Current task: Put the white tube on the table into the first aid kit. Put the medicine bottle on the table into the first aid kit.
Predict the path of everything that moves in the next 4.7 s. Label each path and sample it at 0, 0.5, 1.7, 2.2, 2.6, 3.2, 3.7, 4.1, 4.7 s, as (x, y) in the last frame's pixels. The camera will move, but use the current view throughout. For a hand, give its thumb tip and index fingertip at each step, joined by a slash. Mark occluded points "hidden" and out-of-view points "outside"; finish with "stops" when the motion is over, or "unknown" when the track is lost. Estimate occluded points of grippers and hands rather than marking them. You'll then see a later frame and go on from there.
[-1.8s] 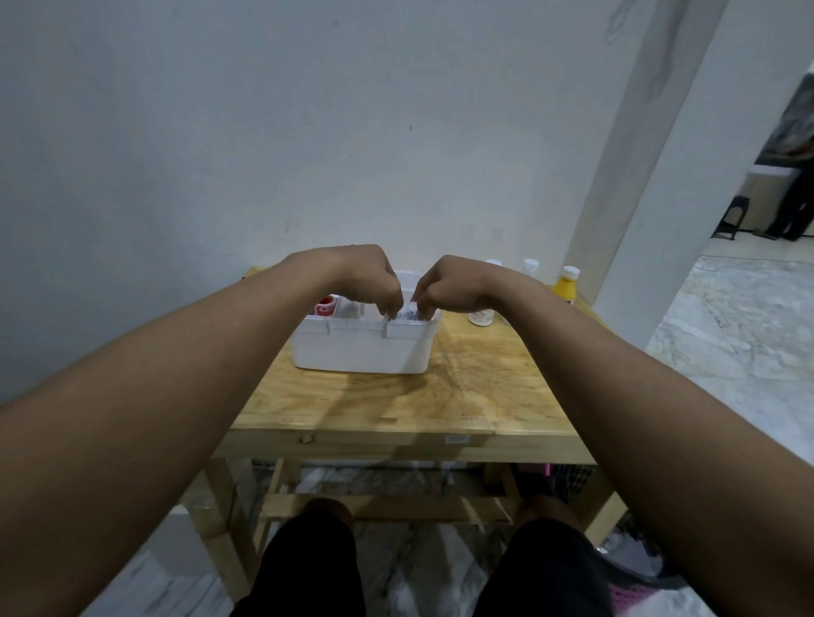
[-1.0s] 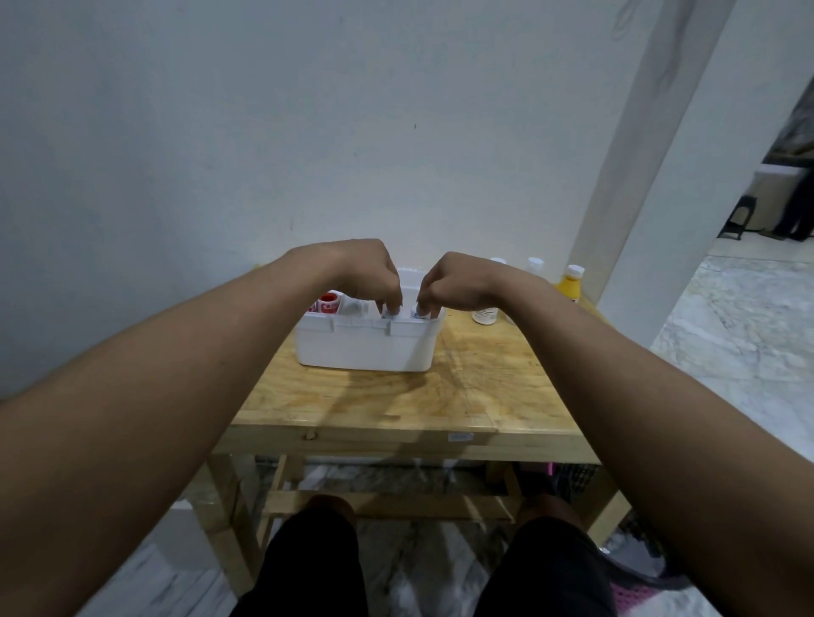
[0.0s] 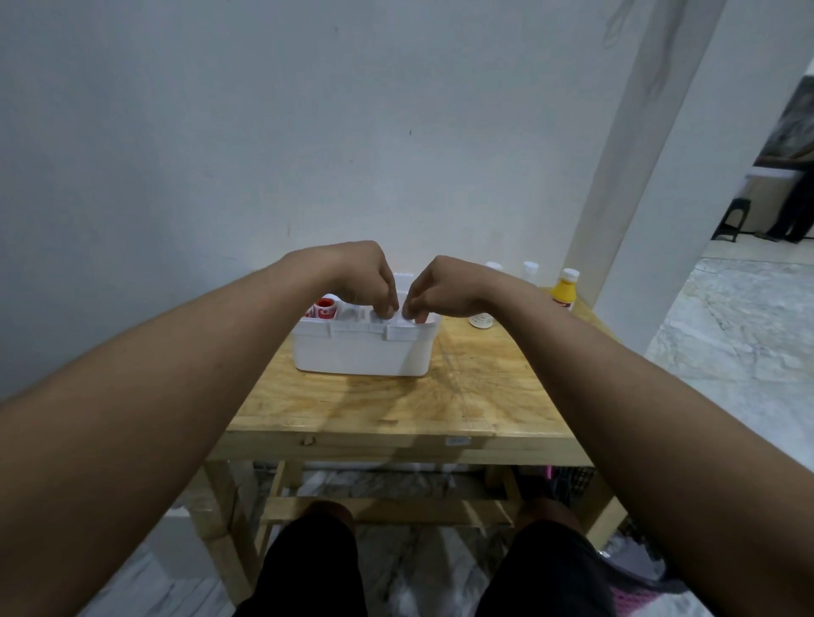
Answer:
white bottle with red label: (481, 319) (481, 319) (481, 319) (481, 319) (481, 319) (481, 319) (486, 302) (482, 281) (412, 237)
white bottle with green label: (528, 272) (528, 272) (528, 272) (528, 272) (528, 272) (528, 272) (528, 296) (519, 285) (477, 225)
left hand: (390, 309)/(397, 306) (404, 312)/(400, 305) (393, 308)/(393, 307) (393, 303)/(390, 303) (415, 273)/(407, 277) (503, 272)/(496, 231) (499, 279)/(496, 261) (488, 253)/(487, 240) (414, 199)/(416, 190)
right hand: (407, 308)/(402, 316) (423, 308)/(407, 310) (414, 311)/(409, 315) (417, 307)/(411, 316) (431, 281)/(424, 288) (543, 256)/(530, 231) (533, 277)/(527, 267) (521, 269)/(524, 261) (482, 201)/(485, 196)

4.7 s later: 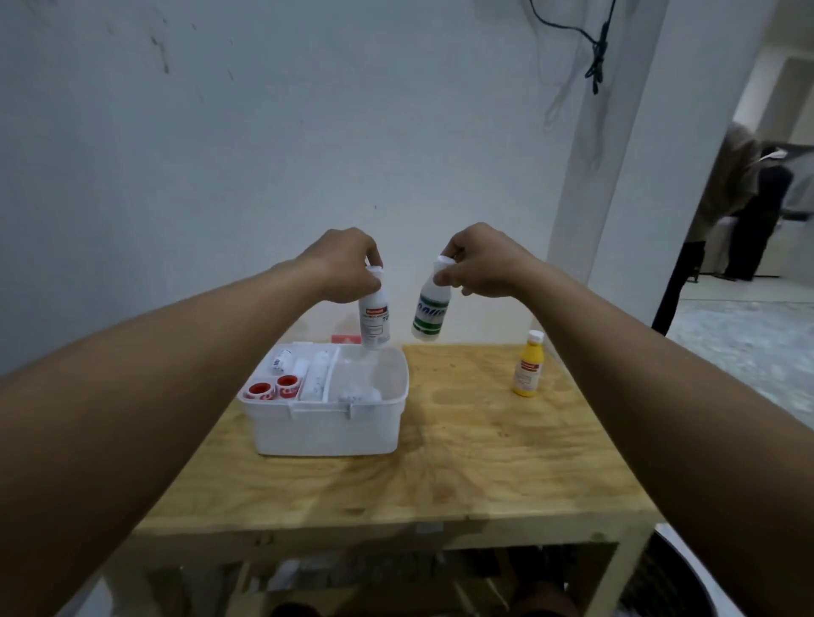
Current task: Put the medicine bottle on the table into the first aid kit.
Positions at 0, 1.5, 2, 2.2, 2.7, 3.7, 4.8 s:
white bottle with red label: (374, 312) (350, 373) (347, 363) stops
white bottle with green label: (432, 303) (379, 371) stops
yellow bottle with white cap: (529, 366) (529, 366) (529, 366) (529, 366) (524, 378) (384, 332) (359, 381)
left hand: (375, 276)/(377, 266) (352, 351)/(355, 336) (337, 333)/(340, 320) (372, 327)/(376, 320) (330, 408)/(318, 382) (335, 413)/(325, 380) (329, 382)/(320, 348)
right hand: (439, 276)/(443, 270) (380, 358)/(383, 340) (389, 317)/(402, 306) (486, 324)/(498, 308) (532, 364)/(531, 343) (393, 287)/(396, 277) (371, 331)/(368, 340)

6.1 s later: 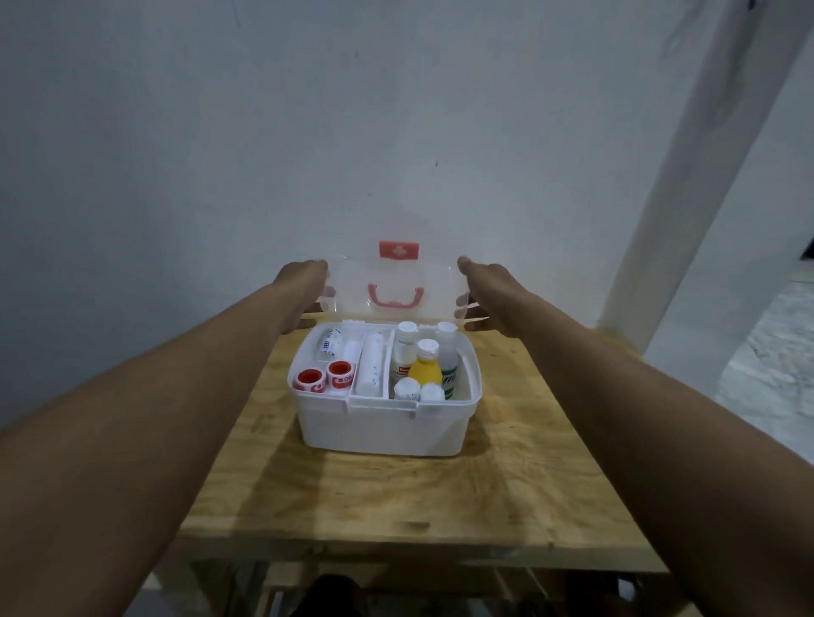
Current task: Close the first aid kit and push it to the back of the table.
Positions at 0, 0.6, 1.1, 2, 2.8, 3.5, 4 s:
white first aid kit with clear lid: (387, 392) (385, 392) (385, 404) (389, 406) (392, 391) (462, 331) (468, 317)
left hand: (323, 270)/(331, 278) (293, 247)/(316, 261) (322, 302)/(316, 305) (380, 397)/(350, 324) (367, 421)/(307, 327) (442, 354)/(389, 280) (452, 337)/(405, 274)
right hand: (462, 264)/(460, 289) (484, 235)/(462, 270) (450, 331)/(462, 305) (415, 400)/(439, 328) (433, 422)/(476, 329) (490, 355)/(510, 315) (488, 336)/(510, 297)

